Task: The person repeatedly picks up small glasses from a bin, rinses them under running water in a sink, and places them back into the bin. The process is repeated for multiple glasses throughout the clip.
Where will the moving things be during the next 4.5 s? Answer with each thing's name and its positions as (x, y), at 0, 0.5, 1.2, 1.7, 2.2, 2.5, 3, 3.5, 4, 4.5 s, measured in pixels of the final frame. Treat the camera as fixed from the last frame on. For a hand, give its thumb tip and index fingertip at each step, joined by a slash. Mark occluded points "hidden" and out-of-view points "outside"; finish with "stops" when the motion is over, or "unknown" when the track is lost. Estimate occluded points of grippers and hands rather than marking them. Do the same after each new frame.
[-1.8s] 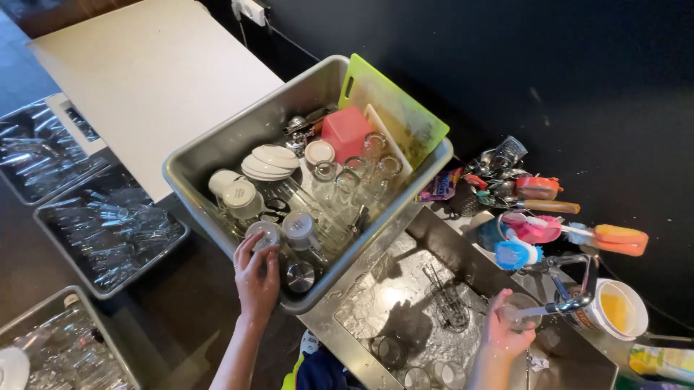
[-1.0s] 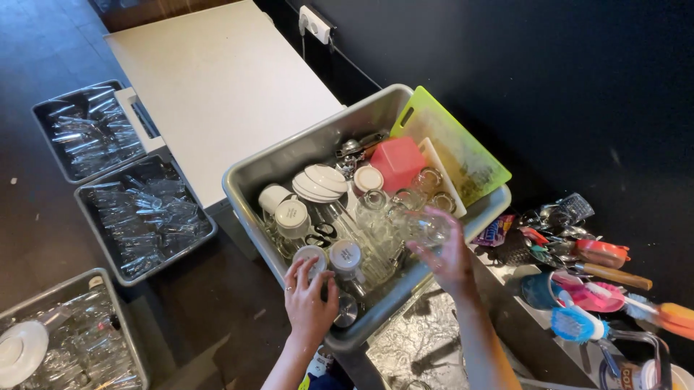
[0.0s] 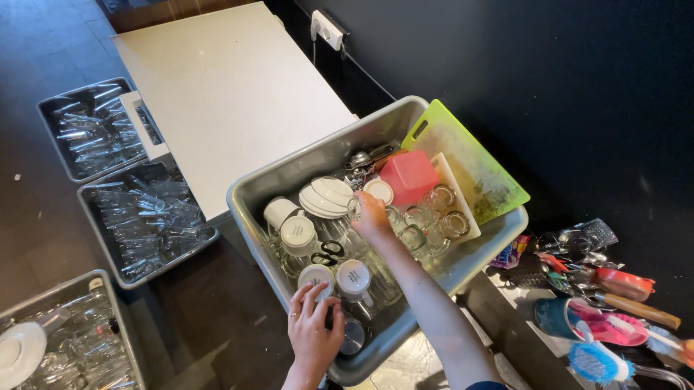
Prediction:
left hand: (334, 305)/(337, 303) (335, 305)/(338, 303) (334, 305)/(337, 304) (333, 302)/(336, 304) (330, 305)/(333, 302) (327, 304)/(332, 301) (329, 304)/(334, 302) (334, 305)/(338, 301) (446, 357)/(454, 354) (481, 382)/(480, 378)
right hand: (357, 222)/(353, 194) (353, 225)/(351, 198) (355, 229)/(368, 191) (512, 361)/(500, 360) (501, 383)/(494, 376) outside outside/(464, 388) outside outside outside

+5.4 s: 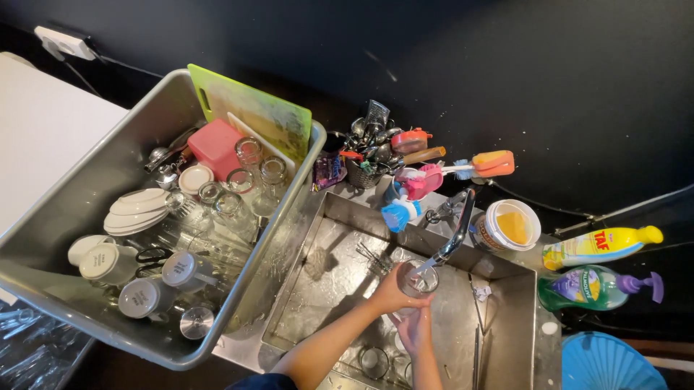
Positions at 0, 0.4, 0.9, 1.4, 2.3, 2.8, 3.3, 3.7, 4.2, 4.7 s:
tall clear drinking glass: (416, 282) (422, 302) (426, 305) (422, 300) (429, 298) (430, 298) (430, 295) (432, 299) (426, 293) (425, 302)
left hand: (427, 305)/(414, 271) (424, 281)/(424, 284) (435, 285)/(437, 280) (417, 280)/(428, 286) (438, 290)/(427, 275) (433, 280)/(428, 274) (426, 271)/(426, 281) (430, 271)/(437, 275) (432, 272)/(427, 266) (418, 277)/(429, 289)
right hand: (431, 294)/(415, 281) (440, 294)/(415, 302) (448, 306)/(424, 299) (442, 313)/(443, 297) (457, 304)/(437, 316) (455, 310)/(445, 299) (444, 313)/(447, 299) (457, 312)/(443, 299) (452, 293)/(436, 293) (448, 315)/(441, 297)

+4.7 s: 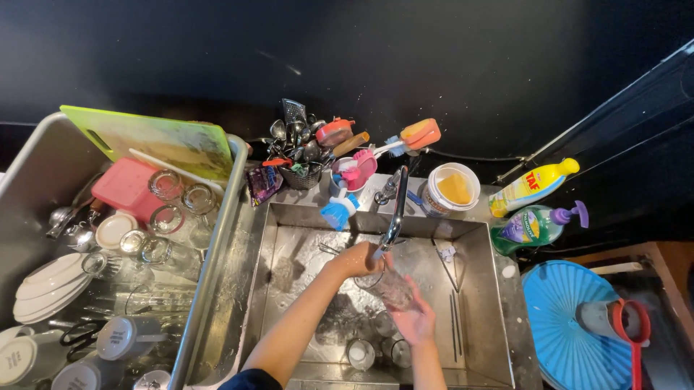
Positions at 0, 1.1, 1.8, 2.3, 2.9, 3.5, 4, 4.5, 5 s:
tall clear drinking glass: (388, 286) (388, 273) (356, 248) (373, 269) (376, 273) (372, 246) (363, 244) (359, 253) (343, 261)
left hand: (377, 264)/(389, 272) (368, 246)/(367, 242) (345, 267)/(342, 270) (395, 257)/(368, 230) (382, 259)/(386, 246) (286, 273)/(293, 259) (259, 298)/(270, 285) (229, 331)/(245, 316) (157, 384)/(170, 374)
right hand: (412, 292)/(403, 276) (411, 263)/(407, 260) (355, 250)/(360, 237) (359, 290)/(378, 257) (380, 255)/(364, 256) (386, 242)/(365, 230) (379, 241)/(357, 231) (373, 246)/(356, 243) (336, 250)/(355, 243)

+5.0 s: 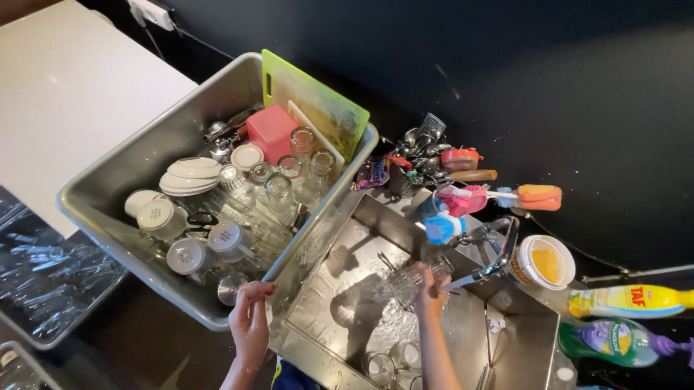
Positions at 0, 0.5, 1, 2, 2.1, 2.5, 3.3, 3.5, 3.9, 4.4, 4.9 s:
tall clear drinking glass: (419, 278) (422, 280) (285, 147) (190, 143) (189, 148) (193, 155) (184, 154) stops
small clear glass: (408, 354) (408, 354) (408, 354) (408, 354) (408, 354) (408, 354) (408, 354) (408, 354) (408, 354) (414, 354) (407, 292)
left hand: (258, 294)/(271, 291) (193, 277)/(168, 267) (185, 281)/(166, 260) (188, 291)/(180, 265) (190, 289)/(182, 265) (190, 284)/(184, 267) (184, 288)/(184, 267) (180, 295)/(180, 274) (177, 288)/(176, 270) (177, 286)/(174, 273) (178, 283)/(176, 270)
right hand: (422, 265)/(436, 269) (400, 277)/(441, 261) (263, 163)/(285, 116) (176, 157)/(173, 124) (178, 162)/(172, 132) (180, 166)/(178, 139) (189, 148)/(193, 135) (312, 207)/(308, 219) (458, 283)/(459, 295) (406, 365)/(421, 339) (394, 295)/(411, 286)

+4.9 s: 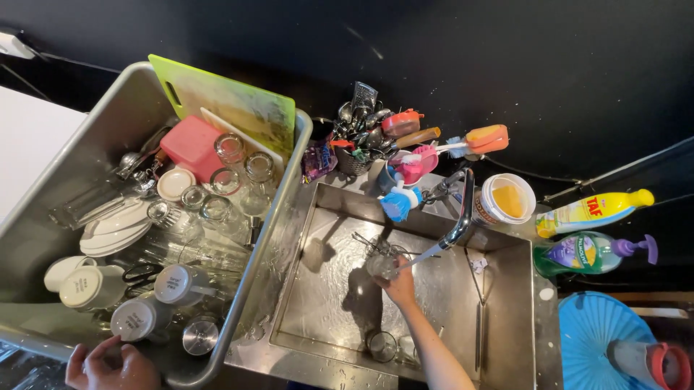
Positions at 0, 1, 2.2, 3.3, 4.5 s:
small clear glass: (383, 268) (394, 268) (427, 279) (443, 280) (428, 276)
left hand: (125, 353)/(118, 340) (134, 340)/(118, 340) (425, 262)/(427, 264) (441, 261)/(438, 281) (440, 251)/(431, 279)
right hand: (371, 275)/(386, 261) (388, 268)/(400, 249) (446, 272)/(425, 258) (446, 270)/(444, 263) (442, 276)/(438, 265)

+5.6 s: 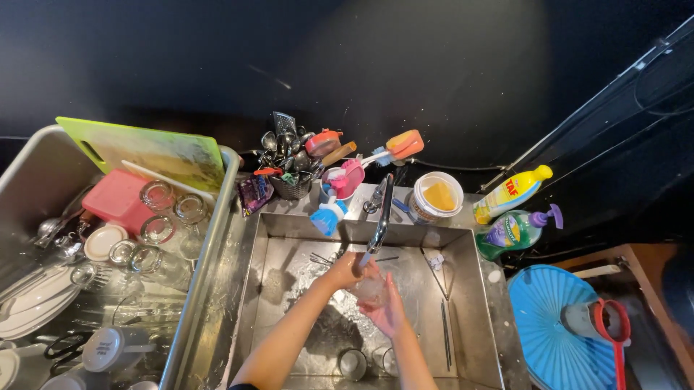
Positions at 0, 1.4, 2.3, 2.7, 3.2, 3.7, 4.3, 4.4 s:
small clear glass: (369, 288) (363, 269) (353, 267) (366, 267) (368, 283) (370, 277) (361, 274) (361, 273)
left hand: (364, 271)/(376, 272) (371, 258)/(372, 249) (338, 267)/(349, 252) (371, 266)/(376, 260) (376, 270)/(374, 268) (354, 265)/(352, 267) (375, 294)/(362, 284) (375, 297)/(359, 296)
right hand: (387, 274)/(365, 266) (350, 284)/(356, 262) (362, 247)/(352, 248) (380, 267)/(367, 271) (390, 268)/(361, 269) (389, 283)/(385, 264) (378, 273)/(361, 267) (378, 272)/(361, 264)

